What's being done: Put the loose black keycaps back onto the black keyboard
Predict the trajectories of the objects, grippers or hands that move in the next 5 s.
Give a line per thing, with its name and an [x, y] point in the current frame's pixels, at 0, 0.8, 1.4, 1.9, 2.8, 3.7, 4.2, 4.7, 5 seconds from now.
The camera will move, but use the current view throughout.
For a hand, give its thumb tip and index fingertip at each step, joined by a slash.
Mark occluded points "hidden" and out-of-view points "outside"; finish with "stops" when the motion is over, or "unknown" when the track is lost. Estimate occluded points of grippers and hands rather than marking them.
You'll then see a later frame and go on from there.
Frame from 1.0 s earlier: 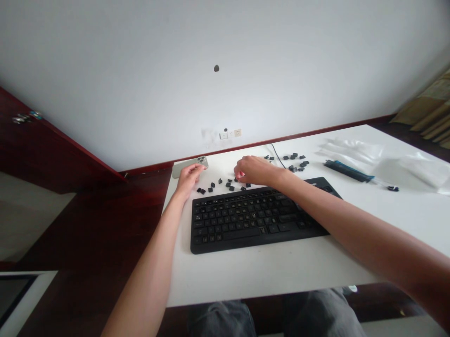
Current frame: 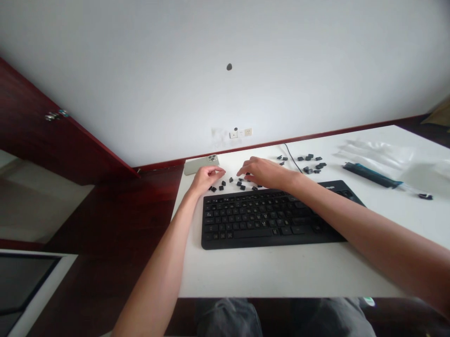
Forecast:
black keycap: [231, 180] [231, 179] [231, 180] [231, 182] [234, 172] [267, 198] [266, 218] stops
left hand: [225, 173]/[224, 173] [231, 178]/[228, 179] [231, 178]/[229, 180] [232, 180]/[230, 178] [234, 170]/[229, 176] [211, 162]/[212, 165] stops
right hand: [247, 176]/[237, 177] [248, 177]/[239, 177] [249, 177]/[241, 177] [250, 173]/[242, 172] [238, 173]/[235, 177] [273, 200]/[265, 198] [268, 218]/[266, 220] [270, 216]/[267, 222] [271, 216]/[267, 221]

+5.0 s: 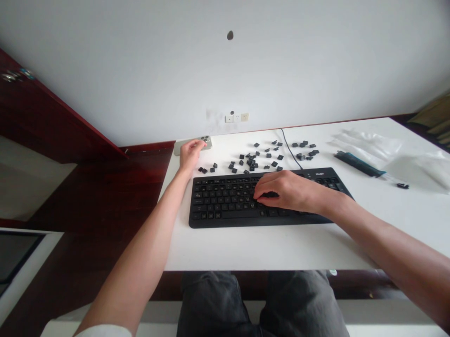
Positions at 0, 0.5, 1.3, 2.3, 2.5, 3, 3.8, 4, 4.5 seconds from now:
right hand: [261, 198]/[255, 203] [261, 199]/[257, 204] [260, 198]/[257, 204] [261, 197]/[257, 203] [261, 197]/[258, 204] [260, 198]/[257, 204] [261, 202]/[264, 211] [257, 204]/[264, 213] [269, 170]/[258, 173]

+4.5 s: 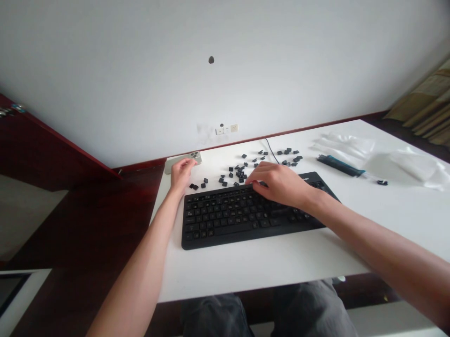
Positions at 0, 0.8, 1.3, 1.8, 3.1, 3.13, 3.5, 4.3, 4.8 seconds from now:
black keycap: hidden hidden hidden [256, 168] [255, 179] [253, 181] [247, 191] [244, 198] [242, 196]
right hand: [256, 182]/[246, 186] [259, 169]/[251, 171] [262, 170]/[259, 172] [260, 169]/[256, 171] [257, 179]/[251, 180] [256, 182]/[250, 182] [249, 196]/[243, 191] [249, 201]/[238, 199] [246, 198]/[239, 199]

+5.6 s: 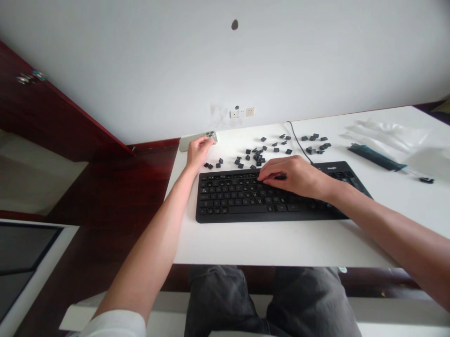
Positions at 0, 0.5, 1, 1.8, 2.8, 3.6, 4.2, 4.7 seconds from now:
black keycap: [260, 181] [262, 181] [271, 155] [270, 157] [273, 157] [293, 131] [277, 146] [275, 154]
black keycap: [238, 158] [238, 158] [238, 158] [238, 158] [238, 158] [238, 158] [237, 156] [261, 150]
left hand: [214, 139]/[213, 145] [214, 139]/[214, 145] [252, 155]/[248, 143] [267, 162]/[265, 157] [268, 161]/[266, 157] [231, 154]/[232, 151] [239, 155]/[240, 157] [260, 146]/[259, 148]
right hand: [265, 180]/[260, 183] [267, 181]/[262, 184] [274, 152]/[272, 153] [274, 157]/[272, 159] [279, 154]/[271, 155] [292, 135]/[292, 129] [278, 148]/[276, 146] [280, 155]/[271, 150]

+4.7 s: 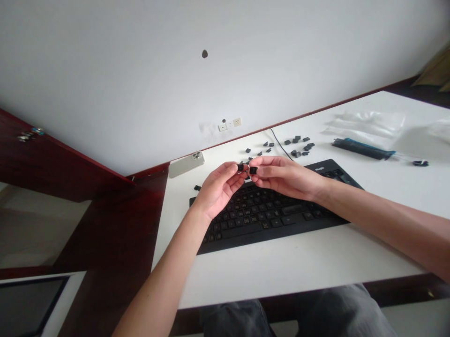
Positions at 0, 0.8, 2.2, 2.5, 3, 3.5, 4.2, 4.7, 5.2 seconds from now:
black keycap: [253, 170] [254, 171] [258, 171] [258, 169] [262, 169] [265, 175] [256, 168] stops
black keycap: [240, 168] [239, 167] [237, 168] [239, 169] [241, 172] [242, 175] [244, 172] [245, 173] [246, 176]
left hand: [237, 165]/[238, 166] [236, 165]/[237, 164] [235, 168]/[235, 159] [236, 167]/[235, 164] [237, 171]/[237, 168] [238, 173]/[240, 168] [242, 173]/[241, 167] [244, 175]/[241, 170] [246, 175]/[242, 171]
right hand: [257, 171]/[249, 167] [258, 171]/[250, 166] [261, 169]/[252, 165] [260, 166]/[252, 167] [264, 161]/[254, 173] [269, 166]/[256, 176] [260, 162]/[254, 165] [258, 165]/[252, 168] [258, 164]/[251, 167]

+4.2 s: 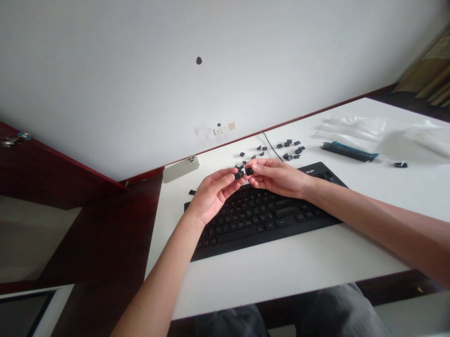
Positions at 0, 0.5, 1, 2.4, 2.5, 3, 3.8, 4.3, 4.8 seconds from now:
black keycap: [238, 176] [239, 177] [240, 180] [237, 176] [237, 176] [207, 176] hidden hidden hidden
left hand: [235, 177]/[235, 171] [238, 179]/[235, 174] [240, 179]/[236, 175] [242, 181]/[238, 174] [243, 182]/[239, 173] [209, 179]/[213, 175] [230, 177]/[232, 174] [226, 180]/[229, 180] [221, 177]/[226, 170]
right hand: [252, 166]/[247, 168] [251, 169]/[245, 172] [251, 168]/[245, 171] [251, 177]/[243, 168] [252, 178]/[243, 170] [249, 168]/[246, 166] stops

